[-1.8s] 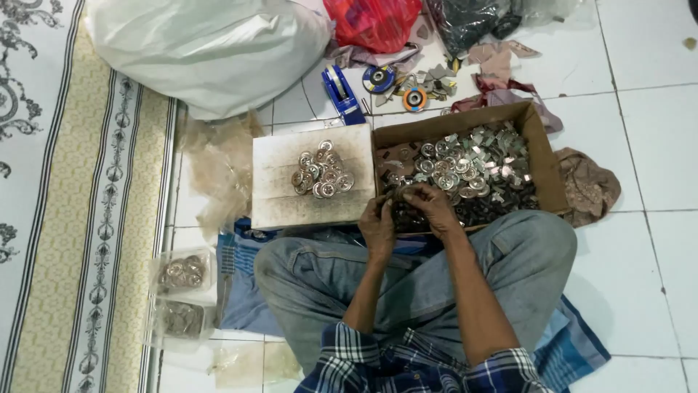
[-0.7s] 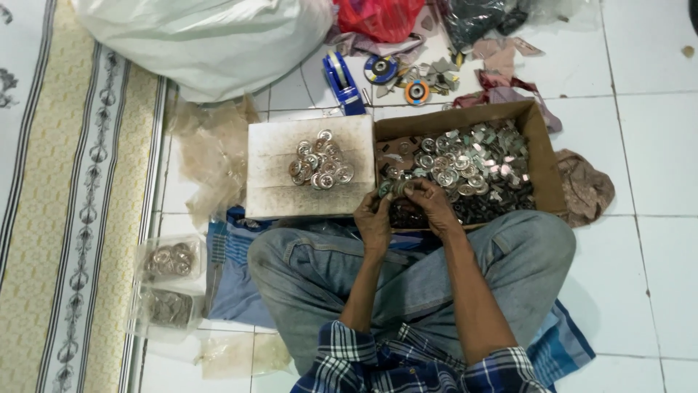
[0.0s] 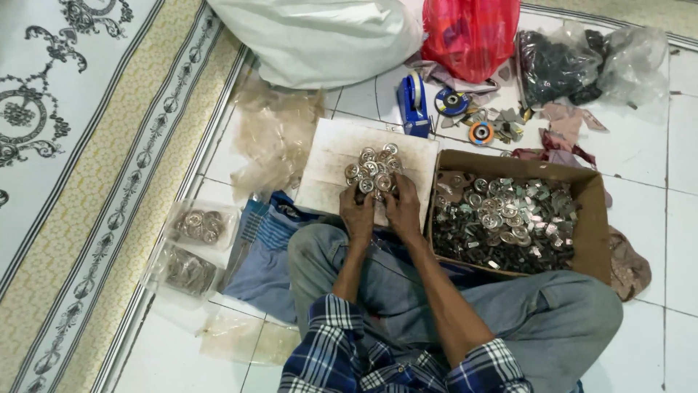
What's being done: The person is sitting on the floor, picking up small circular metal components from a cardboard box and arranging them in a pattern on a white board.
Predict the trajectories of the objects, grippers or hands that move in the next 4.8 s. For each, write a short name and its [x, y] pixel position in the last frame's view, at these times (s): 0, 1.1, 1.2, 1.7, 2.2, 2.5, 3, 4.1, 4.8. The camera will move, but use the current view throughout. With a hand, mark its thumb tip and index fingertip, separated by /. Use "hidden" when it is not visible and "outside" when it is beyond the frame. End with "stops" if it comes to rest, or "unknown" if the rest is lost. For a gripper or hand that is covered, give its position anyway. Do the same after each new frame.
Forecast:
small bunch of round metal discs: hidden hidden hidden hidden [494, 216] [494, 215] [491, 220] [495, 211] [470, 216]
left hand: [374, 194]/[359, 182] [459, 238]/[462, 234] [459, 238]/[459, 237] [462, 236]/[464, 242] [463, 243]/[463, 240] [466, 246]/[464, 249] [458, 242]/[460, 238] [478, 227]/[474, 212] [458, 215]/[451, 216]
right hand: [383, 194]/[393, 173] [450, 207]/[452, 198] [450, 205]/[453, 192] [470, 223]/[473, 217] [490, 229]/[499, 218] [486, 227]/[491, 209] [489, 230]/[495, 221] [488, 216]/[496, 204] [484, 214]/[484, 211]

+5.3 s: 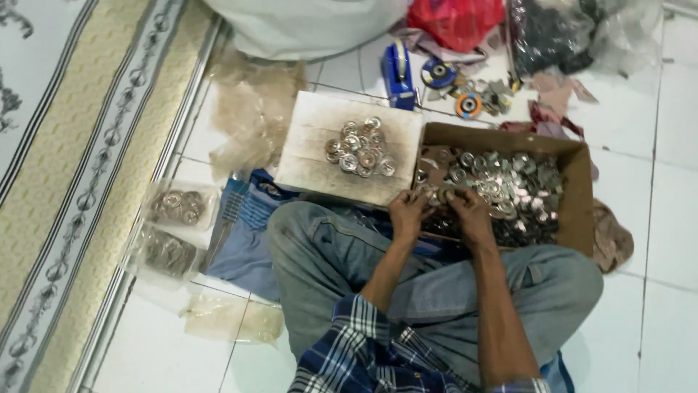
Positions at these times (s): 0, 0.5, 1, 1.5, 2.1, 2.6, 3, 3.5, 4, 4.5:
small bunch of round metal discs: [436, 195] [359, 152] hidden hidden hidden hidden hidden hidden hidden hidden
small bunch of round metal discs: hidden hidden hidden hidden hidden hidden hidden [467, 195] [466, 192] [455, 183]
left hand: [431, 193]/[422, 199] [348, 155]/[340, 148] [335, 169]/[326, 149] [449, 197]/[456, 187] [450, 211]/[454, 208] [454, 207]/[460, 204] [454, 207]/[461, 208] [467, 198]/[466, 190] [458, 187]/[457, 191] [452, 180]/[452, 184]
right hand: [446, 194]/[448, 193] [364, 160]/[371, 154] [402, 180]/[398, 170] [488, 210]/[491, 211] [500, 205]/[502, 212] [523, 212]/[526, 212] [503, 205]/[506, 205] [466, 195]/[473, 188] [475, 180]/[474, 179] [466, 181]/[470, 178]

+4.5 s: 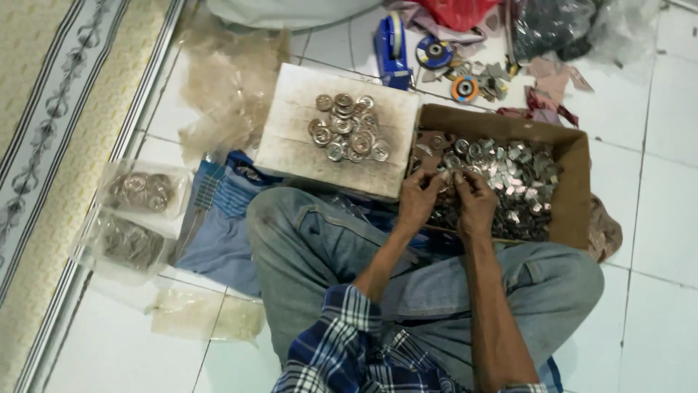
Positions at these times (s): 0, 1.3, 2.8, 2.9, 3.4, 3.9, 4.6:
small bunch of round metal discs: hidden hidden hidden hidden [470, 179] [450, 174] [452, 171]
left hand: [445, 174]/[444, 177] [433, 187]/[434, 188] [440, 177]/[439, 179] [442, 176]/[440, 179] [445, 171]/[443, 186] [457, 171]/[451, 160] [455, 180]/[448, 180]
right hand: [458, 175]/[462, 171] [477, 191]/[480, 184] [463, 179]/[463, 168] [467, 183]/[469, 173] [473, 182]/[478, 172] [455, 176]/[461, 175] [473, 164]/[477, 165]

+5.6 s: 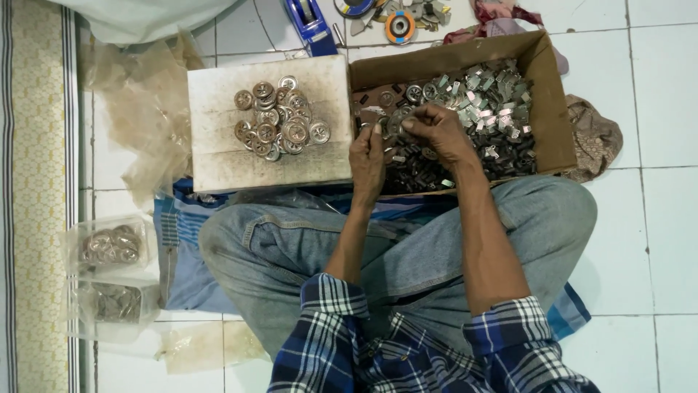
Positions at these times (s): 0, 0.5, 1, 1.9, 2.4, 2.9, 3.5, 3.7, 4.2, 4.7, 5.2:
small bunch of round metal discs: [394, 126] [391, 126] [380, 133] [252, 142] [258, 139] stops
round silver metal disc: hidden hidden hidden hidden hidden hidden [420, 128] [413, 130] [416, 126] [435, 105] [421, 115]
left hand: [376, 129]/[385, 125] [383, 130]/[384, 125] [369, 139]/[370, 134] [272, 135]/[228, 126] [394, 156]/[395, 155] [400, 165]/[396, 154] [398, 127]/[396, 116] [409, 131]/[401, 128] [398, 124]/[393, 120] [392, 122]/[386, 119] [389, 123]/[384, 120]
right hand: [402, 124]/[409, 118] [403, 122]/[406, 118] [390, 135]/[396, 126] [440, 126]/[436, 120] [433, 158]/[436, 137] [438, 139]/[438, 131] [415, 135]/[414, 116] [410, 149]/[410, 119] [417, 141]/[416, 116] [435, 103]/[438, 98] [419, 113]/[426, 104]

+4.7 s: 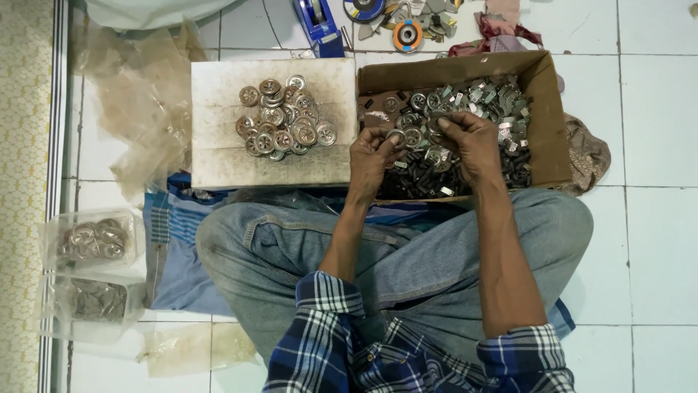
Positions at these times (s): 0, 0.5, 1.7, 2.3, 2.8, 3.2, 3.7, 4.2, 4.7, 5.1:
round silver metal disc: [395, 139] [394, 137] [271, 156] hidden hidden hidden hidden hidden hidden hidden
round silver metal disc: [438, 122] [425, 131] [287, 142] hidden hidden hidden hidden hidden hidden hidden
small bunch of round metal discs: hidden hidden hidden hidden hidden hidden hidden [416, 167] [403, 146] [400, 158]
left hand: [396, 136]/[390, 132] [393, 137]/[388, 133] [278, 156]/[265, 145] [249, 139]/[228, 131] [377, 151]/[389, 125] [398, 183]/[394, 159] [400, 171]/[393, 153] [398, 147]/[401, 143] [397, 149]/[400, 147] [402, 154]/[397, 142]
right hand: [440, 120]/[441, 116] [424, 129]/[430, 121] [290, 151]/[295, 144] [318, 150]/[307, 135] [431, 154]/[427, 145] [436, 166]/[423, 139] [434, 160]/[434, 145] [420, 165]/[419, 158] [436, 122]/[435, 122] [440, 140]/[439, 125]

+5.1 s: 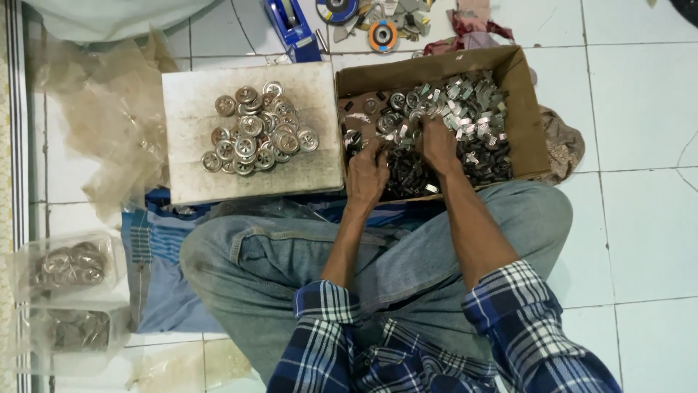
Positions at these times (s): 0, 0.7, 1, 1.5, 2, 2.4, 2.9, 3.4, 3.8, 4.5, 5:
small bunch of round metal discs: [384, 151] [385, 149] [381, 149] [383, 132] [377, 134] [379, 131] [383, 129] [382, 136] [255, 128] [241, 131] [241, 131]
left hand: [386, 147]/[380, 135] [386, 151]/[383, 144] [383, 144]/[381, 143] [381, 136]/[375, 126] [380, 132]/[367, 127] [372, 127]/[365, 124] [377, 130]/[364, 127] [367, 151]/[367, 153] [232, 144]/[216, 134] [208, 146]/[181, 134] [372, 150]/[379, 135]
right hand: [423, 132]/[421, 117] [416, 122]/[419, 107] [408, 130]/[414, 122] [393, 130]/[395, 122] [392, 132]/[396, 125] [403, 120]/[405, 123] [404, 118]/[406, 123] [392, 134]/[399, 133] [250, 132]/[260, 126] [278, 143]/[275, 122] [412, 143]/[411, 134]

